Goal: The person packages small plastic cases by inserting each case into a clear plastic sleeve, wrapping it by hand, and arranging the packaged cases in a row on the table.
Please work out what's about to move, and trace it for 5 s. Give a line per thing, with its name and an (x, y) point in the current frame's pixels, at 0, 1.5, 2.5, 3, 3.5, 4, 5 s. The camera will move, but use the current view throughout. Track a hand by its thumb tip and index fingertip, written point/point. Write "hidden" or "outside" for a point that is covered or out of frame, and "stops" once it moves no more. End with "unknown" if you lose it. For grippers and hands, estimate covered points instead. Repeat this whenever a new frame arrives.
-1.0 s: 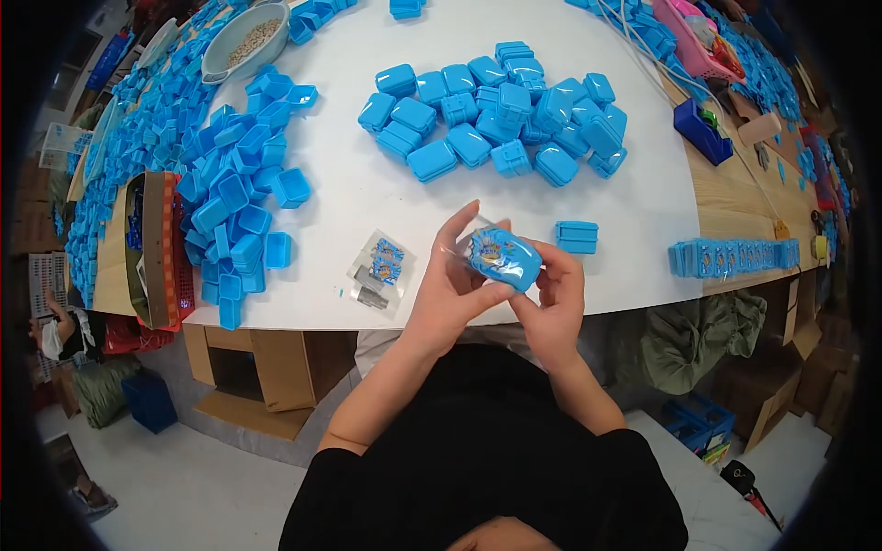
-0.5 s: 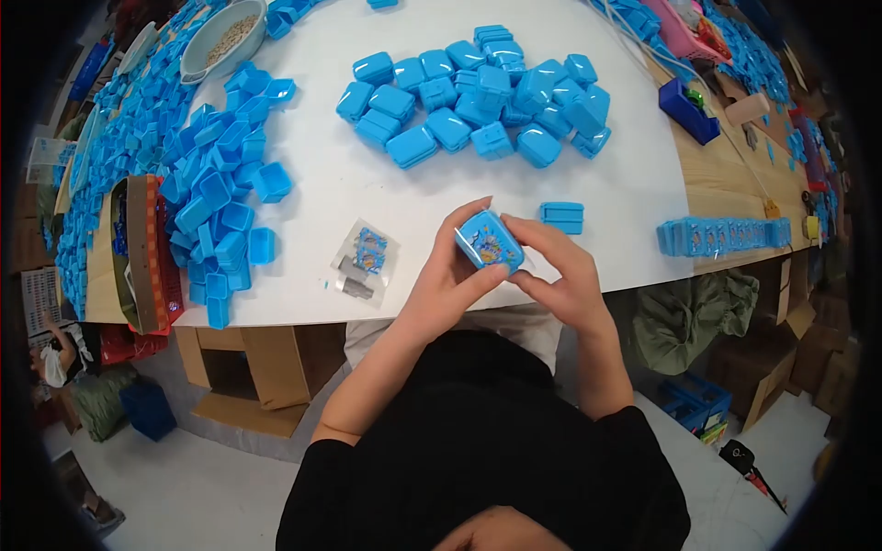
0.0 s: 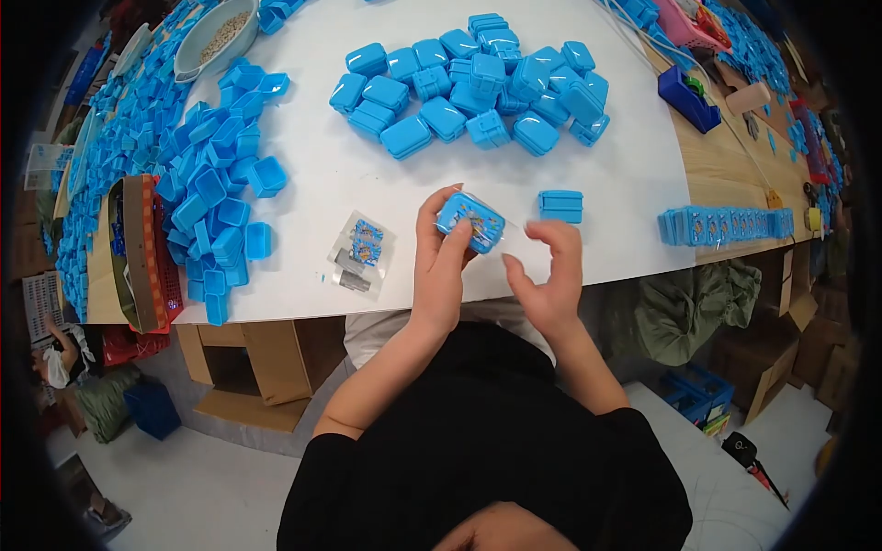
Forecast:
blue plastic case in printed clear sleeve: (470, 222) (783, 222) stops
plain blue plastic case: (560, 207) (560, 207) (560, 207) (560, 207) (560, 207) (560, 207) (479, 240)
clear sleeve with cartoon print: hidden hidden (353, 250) (346, 245) (355, 242) (363, 240) (433, 200)
clear sleeve with cartoon print: (360, 253) (360, 253) (362, 262) (364, 258) (417, 227) (428, 226) (436, 229)
left hand: (469, 226)/(458, 191) (792, 318)/(771, 404) (249, 301)/(252, 284) (344, 271)/(347, 246) (341, 252)/(342, 239) (347, 252)/(349, 241) (399, 186)/(425, 182)
right hand: (507, 263)/(515, 228) (769, 230)/(784, 231) (365, 273)/(359, 265) (369, 259)/(360, 250) (439, 219)/(441, 200) (460, 255)/(470, 220) (489, 274)/(473, 249)

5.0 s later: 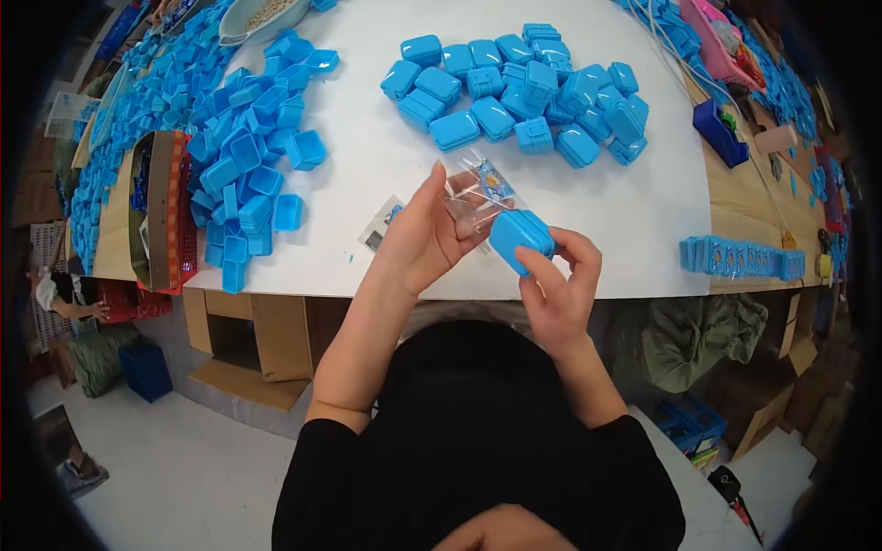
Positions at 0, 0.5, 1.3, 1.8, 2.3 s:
clear sleeve with cartoon print: (480, 194) (465, 178) (483, 188) (473, 188) (480, 182)
left hand: (454, 175)/(476, 175) (459, 176)/(461, 170) (438, 160)/(480, 171) (466, 178)/(471, 174) (473, 184)/(473, 169)
right hand: (524, 274)/(517, 246) (529, 280)/(540, 246) (530, 275)/(520, 244) (529, 280)/(528, 246) (516, 268)/(514, 236)

